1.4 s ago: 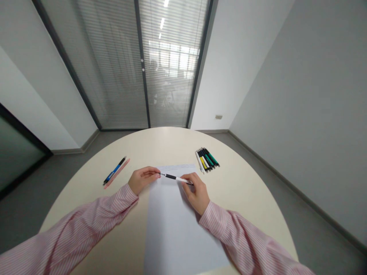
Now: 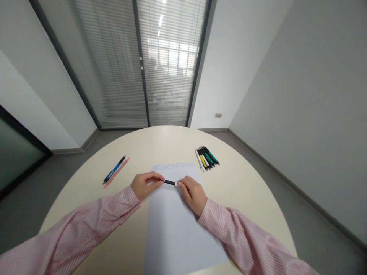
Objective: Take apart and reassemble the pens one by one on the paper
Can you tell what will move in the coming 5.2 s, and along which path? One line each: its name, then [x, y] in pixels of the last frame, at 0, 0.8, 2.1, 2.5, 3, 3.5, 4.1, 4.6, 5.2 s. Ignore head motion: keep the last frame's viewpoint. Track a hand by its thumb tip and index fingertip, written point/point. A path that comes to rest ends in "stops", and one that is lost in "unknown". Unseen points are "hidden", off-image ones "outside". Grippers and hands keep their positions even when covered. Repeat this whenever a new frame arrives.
white pen with black grip: [177, 184] [177, 186] [182, 175] [195, 161] [195, 164] [187, 157] [190, 159] stops
silver pen tip cone: [164, 181] [165, 182] [164, 181] [184, 173] [185, 177] [173, 161] hidden hidden hidden
left hand: [163, 182]/[164, 180] [163, 183]/[164, 182] [164, 184]/[163, 178] [165, 196]/[160, 196] stops
right hand: [179, 185]/[176, 186] [175, 190]/[177, 184] [186, 172]/[186, 171] [207, 144]/[204, 157] [205, 146]/[202, 160] [190, 149]/[179, 156] [178, 162]/[183, 167] stops

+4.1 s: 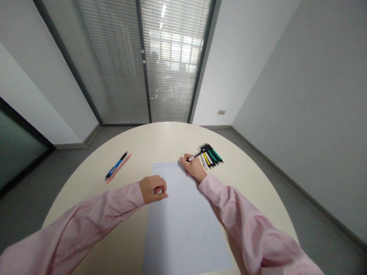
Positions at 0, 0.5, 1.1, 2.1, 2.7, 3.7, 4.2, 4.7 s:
white pen with black grip: [194, 157] [193, 157] [193, 156] [193, 162] [188, 174] [194, 143] [226, 153] [219, 153]
silver pen tip cone: hidden hidden hidden hidden [175, 189] [187, 130] [222, 144] hidden
right hand: [181, 159]/[186, 165] [181, 160]/[184, 165] [182, 160]/[186, 165] [192, 151]/[185, 155] [202, 158]/[191, 169] [195, 149]/[196, 147] [231, 156]/[229, 155] [225, 155]/[222, 155]

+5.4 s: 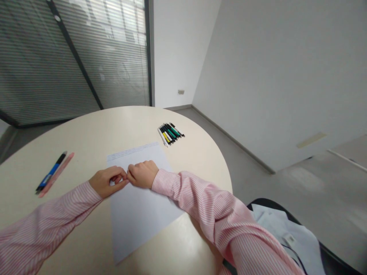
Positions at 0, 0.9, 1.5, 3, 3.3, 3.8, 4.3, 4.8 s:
pink pen barrel: [57, 174] [70, 158] [119, 152] [127, 156] [129, 155] [132, 155] [133, 154] [144, 155]
left hand: [128, 181]/[125, 181] [75, 156]/[67, 160] [103, 154]/[104, 153] [108, 161]/[112, 170] [110, 162]/[114, 165] [113, 163]/[114, 161] [115, 164]/[114, 162] [119, 167]/[122, 166]
right hand: [127, 174]/[134, 173] [128, 172]/[134, 174] [135, 150]/[133, 153] [144, 150]/[145, 151] [145, 148]/[147, 150] [146, 148]/[147, 150] [148, 146]/[148, 147] [136, 157]/[134, 157]

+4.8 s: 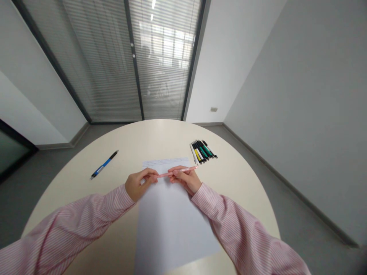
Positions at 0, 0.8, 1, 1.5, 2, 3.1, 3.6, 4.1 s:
pink pen barrel: [178, 171] [180, 177] [181, 175] [183, 177] [191, 175] [190, 170] [185, 172] [181, 174]
thin pen ink refill: hidden hidden hidden [160, 178] [169, 175] [171, 171] [165, 174] [160, 178]
left hand: [156, 177]/[157, 177] [156, 177]/[156, 183] [158, 180]/[158, 176] [155, 176]/[153, 188] [154, 177]/[151, 181] [153, 179]/[153, 182] [153, 179]/[149, 183] [157, 180]/[158, 180]
right hand: [173, 172]/[169, 171] [170, 180]/[167, 175] [171, 179]/[168, 174] [171, 180]/[171, 179] [175, 176]/[176, 174] [178, 171]/[179, 170] [173, 172]/[173, 172] [169, 179]/[169, 176]

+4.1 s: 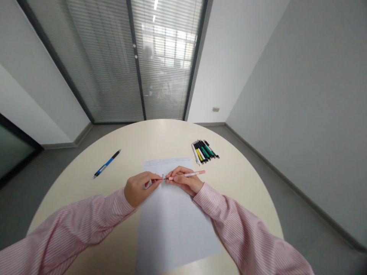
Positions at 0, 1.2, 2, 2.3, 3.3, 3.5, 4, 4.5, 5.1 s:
pink pen barrel: [187, 175] [191, 170] [177, 180] [177, 176] [177, 176] [178, 174] [180, 167] [182, 171] [177, 172]
thin pen ink refill: [165, 179] [166, 179] [167, 179] [167, 179] [167, 179] [167, 179] [168, 177] [151, 163] [160, 168]
left hand: [161, 180]/[162, 180] [165, 197]/[167, 194] [165, 197]/[162, 198] [163, 209]/[155, 211] [159, 212]/[153, 213] [160, 212]/[154, 213] [167, 191]/[173, 189] [148, 165]/[147, 162] [156, 169]/[156, 166]
right hand: [174, 180]/[173, 176] [181, 167]/[180, 166] [179, 178]/[171, 174] [165, 217]/[174, 220] [175, 179]/[179, 166] [178, 178]/[179, 165] [184, 172]/[182, 164] [186, 173]/[182, 171] [185, 175]/[179, 173]

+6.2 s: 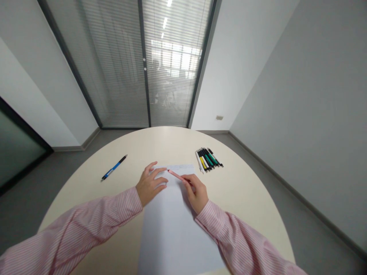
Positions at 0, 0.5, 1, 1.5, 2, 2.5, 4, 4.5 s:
pink pen barrel: [180, 178] [180, 181] [178, 182] [177, 182] [181, 180] [179, 181] [177, 184] [177, 185]
left hand: [165, 184]/[167, 182] [161, 174]/[159, 172] [160, 175]/[159, 173] [164, 180]/[164, 171] [163, 178]/[162, 176] [163, 179]/[163, 177] stops
right hand: [185, 181]/[180, 179] [186, 184]/[181, 181] [185, 184]/[180, 182] [184, 185]/[179, 183] [188, 182]/[184, 180] [186, 184]/[182, 182] [181, 188]/[181, 183] [183, 184]/[182, 190]

